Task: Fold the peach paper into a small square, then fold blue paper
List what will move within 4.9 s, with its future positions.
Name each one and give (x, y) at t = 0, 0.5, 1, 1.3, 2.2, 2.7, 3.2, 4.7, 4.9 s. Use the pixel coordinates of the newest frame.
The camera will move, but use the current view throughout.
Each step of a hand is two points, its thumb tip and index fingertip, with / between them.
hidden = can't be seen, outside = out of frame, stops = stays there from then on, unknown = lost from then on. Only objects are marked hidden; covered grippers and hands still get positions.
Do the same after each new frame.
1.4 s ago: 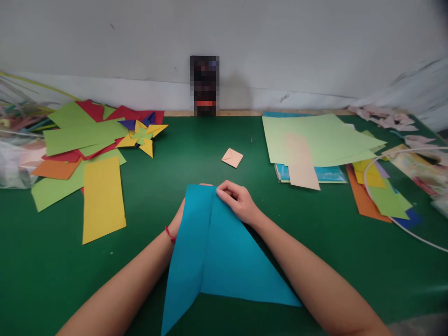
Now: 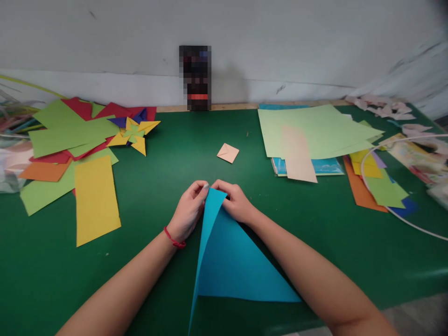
blue paper sheet: (227, 257) (225, 255) (219, 253) (216, 256) (212, 261) (221, 264) (224, 262) (207, 258) (205, 262)
left hand: (210, 186)/(210, 187) (206, 185)/(207, 188) (204, 183)/(202, 187) (202, 185)/(202, 189) (212, 190)/(208, 202) (215, 194)/(211, 206) (216, 195)/(209, 208) (211, 194)/(208, 204) (212, 194)/(207, 204)
right hand: (211, 194)/(211, 199) (209, 197)/(211, 200) (207, 197)/(215, 203) (220, 176)/(209, 193) (217, 194)/(217, 196) (217, 190)/(215, 195) (218, 187)/(217, 191) (216, 187)/(216, 191) (213, 190)/(214, 192)

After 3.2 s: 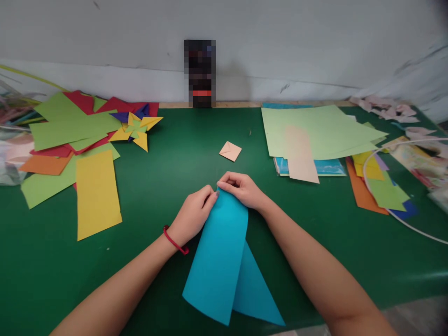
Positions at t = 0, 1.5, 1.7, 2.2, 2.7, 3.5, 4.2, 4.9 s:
blue paper sheet: (225, 259) (208, 255) (206, 258) (207, 259) (214, 246) (213, 240) (221, 223) (216, 244)
left hand: (218, 193)/(211, 205) (213, 191)/(210, 201) (214, 191)/(209, 202) (216, 193)/(208, 203) (216, 196)/(207, 205) (211, 191)/(208, 198) (210, 186)/(208, 194) (220, 207)/(218, 172)
right hand: (220, 185)/(219, 189) (218, 185)/(218, 189) (216, 188)/(216, 190) (216, 186)/(220, 192) (226, 176)/(228, 181) (241, 162)/(234, 175) (225, 186)/(219, 178) (222, 182)/(223, 191)

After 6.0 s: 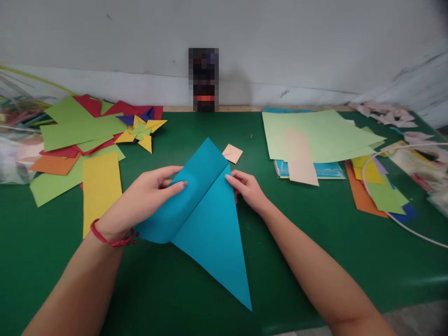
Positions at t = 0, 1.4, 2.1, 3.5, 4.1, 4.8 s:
blue paper sheet: (203, 217) (218, 253) (214, 265) (201, 253) (199, 255) (212, 259)
left hand: (188, 183)/(190, 169) (217, 193)/(214, 201) (218, 197)/(218, 204) (216, 201)/(213, 211) (215, 200)/(209, 213) (217, 198)/(218, 208)
right hand: (228, 177)/(228, 185) (237, 168)/(227, 183) (222, 192)/(221, 196) (227, 185)/(224, 187) (228, 182)/(219, 187) (227, 183)/(221, 190)

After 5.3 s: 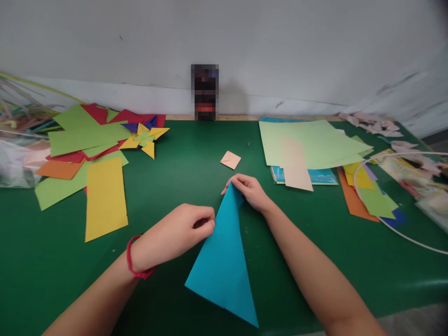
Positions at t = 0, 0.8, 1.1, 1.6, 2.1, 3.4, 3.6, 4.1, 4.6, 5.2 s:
blue paper sheet: (224, 261) (210, 214) (207, 211) (217, 198) (216, 217) (225, 246) (222, 241) (222, 247) (221, 247) (229, 227)
left hand: (216, 220)/(205, 236) (183, 210)/(175, 227) (175, 206)/(196, 184) (200, 191)/(185, 209) (203, 195)/(205, 166) (206, 190)/(206, 192) (205, 188)/(205, 189) (210, 193)/(212, 194) (210, 191)/(213, 195) (207, 186)/(201, 167)
right hand: (233, 179)/(228, 186) (242, 170)/(237, 173) (243, 169)/(237, 174) (244, 168)/(236, 167) (231, 181)/(227, 185) (221, 189)/(217, 189) (220, 188)/(217, 189) (216, 192)/(213, 197) (217, 189)/(217, 198) (233, 174)/(232, 183)

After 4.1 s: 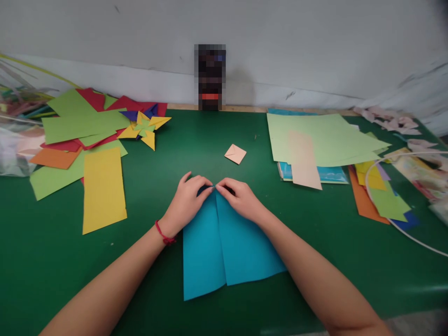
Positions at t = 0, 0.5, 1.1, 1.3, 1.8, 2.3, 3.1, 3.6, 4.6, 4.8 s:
blue paper sheet: (224, 245) (223, 245) (232, 225) (235, 214) (219, 196) (219, 193) stops
left hand: (213, 188)/(215, 189) (213, 187)/(216, 190) (210, 181)/(204, 161) (215, 192)/(219, 183) (203, 182)/(206, 184) (201, 202)/(198, 187) (204, 224)/(198, 230) (204, 225)/(198, 225) stops
right hand: (220, 188)/(216, 192) (221, 185)/(220, 193) (239, 169)/(237, 178) (251, 161)/(248, 170) (241, 178)/(239, 160) (221, 209)/(216, 189) (221, 208)/(216, 189) (240, 194)/(239, 172) (218, 205)/(216, 184) (217, 203)/(216, 183)

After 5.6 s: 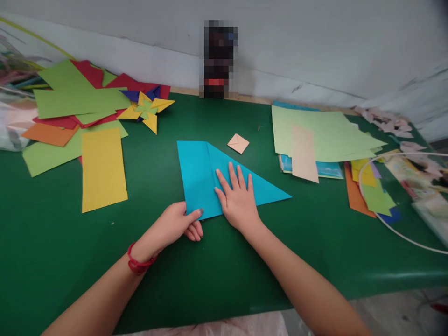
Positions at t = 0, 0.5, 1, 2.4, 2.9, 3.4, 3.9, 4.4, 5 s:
blue paper sheet: (219, 179) (220, 179) (208, 178) (211, 173) (211, 173) (211, 173) (211, 172) (239, 125) (239, 132)
left hand: (210, 210)/(203, 227) (203, 216)/(201, 212) (200, 215)/(221, 210) (206, 218)/(222, 211) (207, 219)/(222, 210) (208, 218)/(221, 211) (203, 213)/(216, 201) (150, 128)/(146, 99) (175, 105)/(169, 118)

